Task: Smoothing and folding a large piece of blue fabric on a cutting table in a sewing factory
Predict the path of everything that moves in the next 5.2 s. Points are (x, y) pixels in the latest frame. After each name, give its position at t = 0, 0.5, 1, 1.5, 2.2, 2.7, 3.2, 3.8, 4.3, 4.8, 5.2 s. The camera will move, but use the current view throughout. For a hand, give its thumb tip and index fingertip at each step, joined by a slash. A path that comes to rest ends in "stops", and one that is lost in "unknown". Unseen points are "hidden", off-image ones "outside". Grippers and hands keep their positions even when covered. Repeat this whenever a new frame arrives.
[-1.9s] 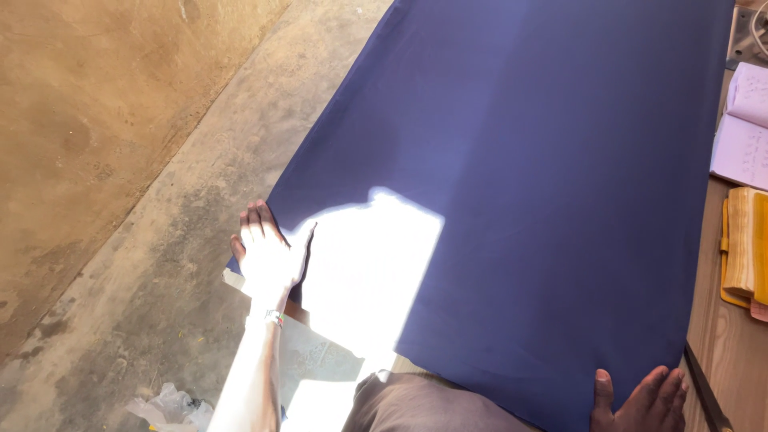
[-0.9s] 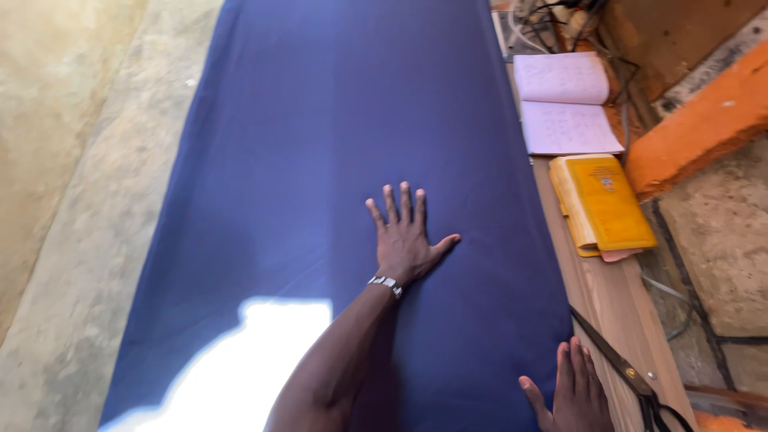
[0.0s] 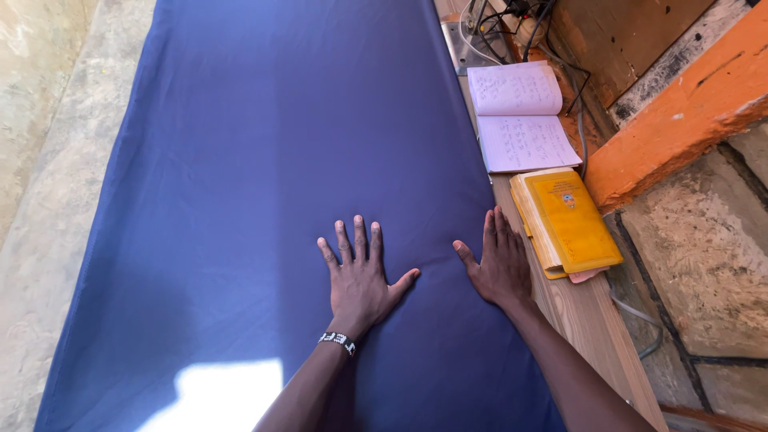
left hand: (421, 272)/(375, 228) (422, 273)/(375, 228) (424, 272)/(376, 228) (424, 273)/(378, 229) (422, 274)/(377, 228) (333, 314)/(284, 274) outside outside outside outside outside
right hand: (455, 244)/(489, 212) (453, 243)/(489, 213) (455, 244)/(490, 214) (461, 242)/(496, 212) (450, 313)/(477, 270) (465, 320)/(492, 283) (463, 320)/(490, 285) (463, 332)/(493, 291) (270, 400)/(285, 360) outside outside

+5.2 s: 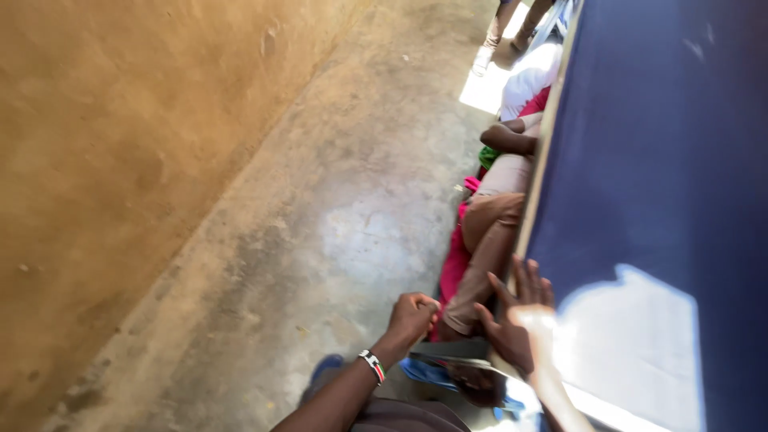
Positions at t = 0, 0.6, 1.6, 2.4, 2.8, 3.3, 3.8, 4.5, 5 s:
long navy blue fabric piece: hidden hidden hidden outside outside (380, 190) (352, 168) (371, 194) (380, 195)
left hand: (436, 311)/(440, 315) (306, 308)/(300, 321) (313, 298)/(313, 303) (318, 200)/(320, 211) (314, 100)/(345, 131) (380, 278)/(389, 226) (351, 254)/(355, 230) (355, 368)/(381, 327) (327, 369)/(332, 356)
right hand: (480, 312)/(494, 276) (376, 337)/(390, 328) (401, 278)/(413, 271) (456, 199)/(452, 200) (528, 107)/(489, 116) (516, 178)/(475, 164) (427, 328)/(414, 313) (404, 295)/(426, 301) (419, 294)/(433, 290)

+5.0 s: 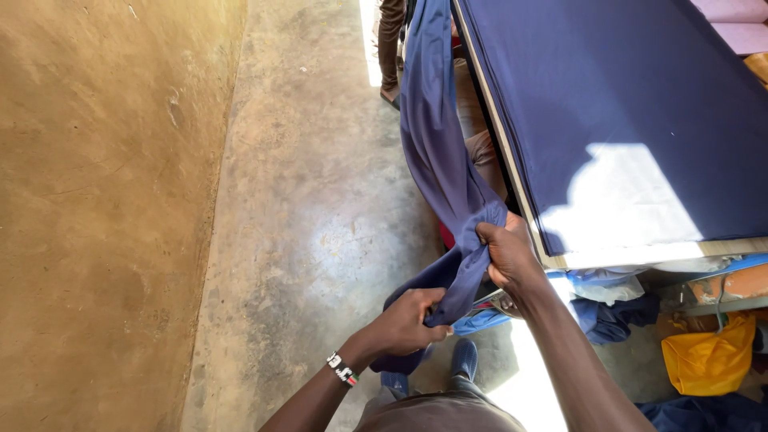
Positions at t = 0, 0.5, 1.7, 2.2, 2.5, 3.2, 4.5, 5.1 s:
long navy blue fabric piece: (446, 162) (451, 167) (604, 200) (556, 241) (503, 260) (466, 267) (462, 278) (454, 317)
left hand: (446, 330)/(443, 319) (460, 340)/(426, 333) (599, 299)/(565, 322) (334, 310)/(339, 312) (366, 306)/(377, 300) (481, 341)/(469, 347) (447, 308)/(444, 312) (352, 371)/(354, 361)
right hand: (478, 237)/(488, 227) (487, 221)/(501, 213) (567, 278)/(572, 274) (670, 250)/(676, 250) (599, 271)/(592, 264) (493, 371)/(485, 362) (579, 367)/(565, 356) (706, 371)/(685, 348)

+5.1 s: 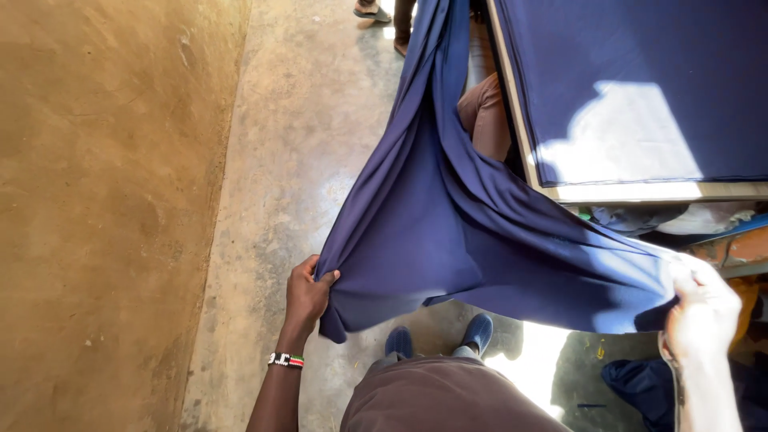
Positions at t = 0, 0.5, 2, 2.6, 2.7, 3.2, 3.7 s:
long navy blue fabric piece: (432, 204) (430, 166) (425, 207) (397, 168) (405, 167) (433, 188) (498, 194)
left hand: (341, 272)/(344, 264) (479, 269)/(471, 269) (265, 261)/(266, 266) (418, 244)/(430, 242) (425, 251)/(438, 248) (430, 276)/(429, 271) (405, 296)/(396, 308)
right hand: (679, 284)/(662, 263) (467, 257)/(440, 241) (684, 248)/(675, 232) (413, 265)/(408, 228) (423, 262)/(426, 248) (472, 229)/(490, 233) (667, 167)/(641, 130)

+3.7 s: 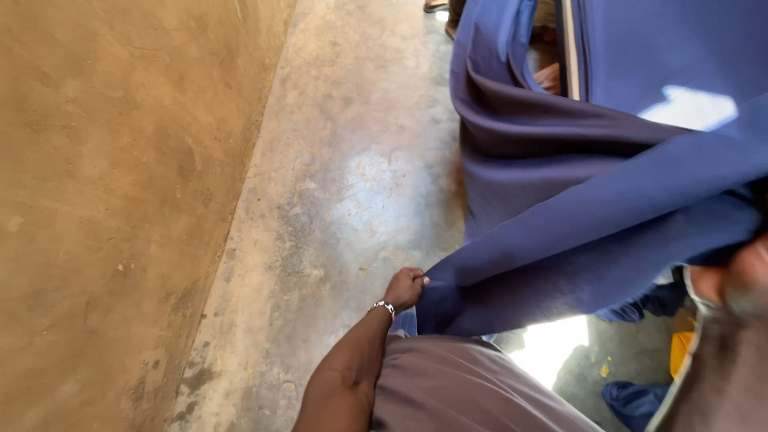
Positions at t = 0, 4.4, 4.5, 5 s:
long navy blue fabric piece: (552, 186) (457, 176) (461, 176) (506, 186)
left hand: (428, 278)/(417, 287) (265, 250)/(247, 241) (265, 251)/(252, 243) (372, 236)/(362, 229)

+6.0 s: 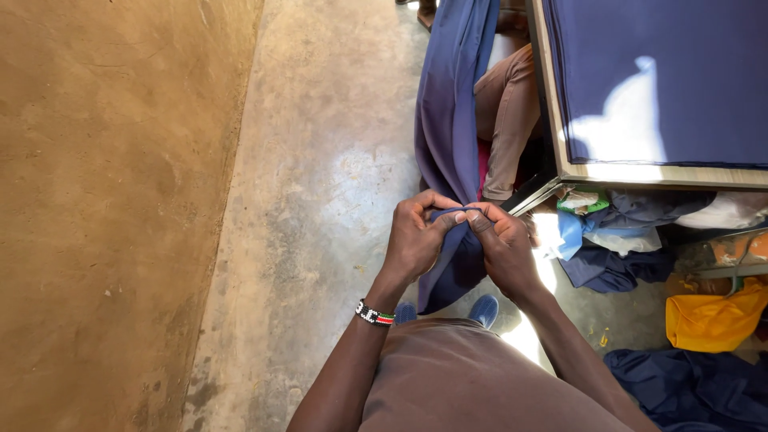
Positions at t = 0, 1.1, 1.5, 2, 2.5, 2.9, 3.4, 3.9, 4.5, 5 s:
long navy blue fabric piece: (450, 132) (451, 133) (452, 135) (445, 135) (454, 124) (476, 84) (512, 165) (419, 126) (439, 192) (430, 195)
left hand: (465, 214)/(459, 203) (451, 216)/(451, 213) (457, 222)/(459, 219) (456, 227)/(460, 221) (464, 200)/(468, 204) (558, 146)/(567, 149) unknown
right hand: (475, 214)/(464, 217) (466, 231)/(457, 227) (468, 224)/(459, 230) (465, 221)/(459, 228) (473, 203)/(470, 198) (492, 218)/(539, 172) (516, 238)/(527, 248) (583, 257)/(582, 245) (617, 259)/(614, 257) (586, 259)/(580, 253)

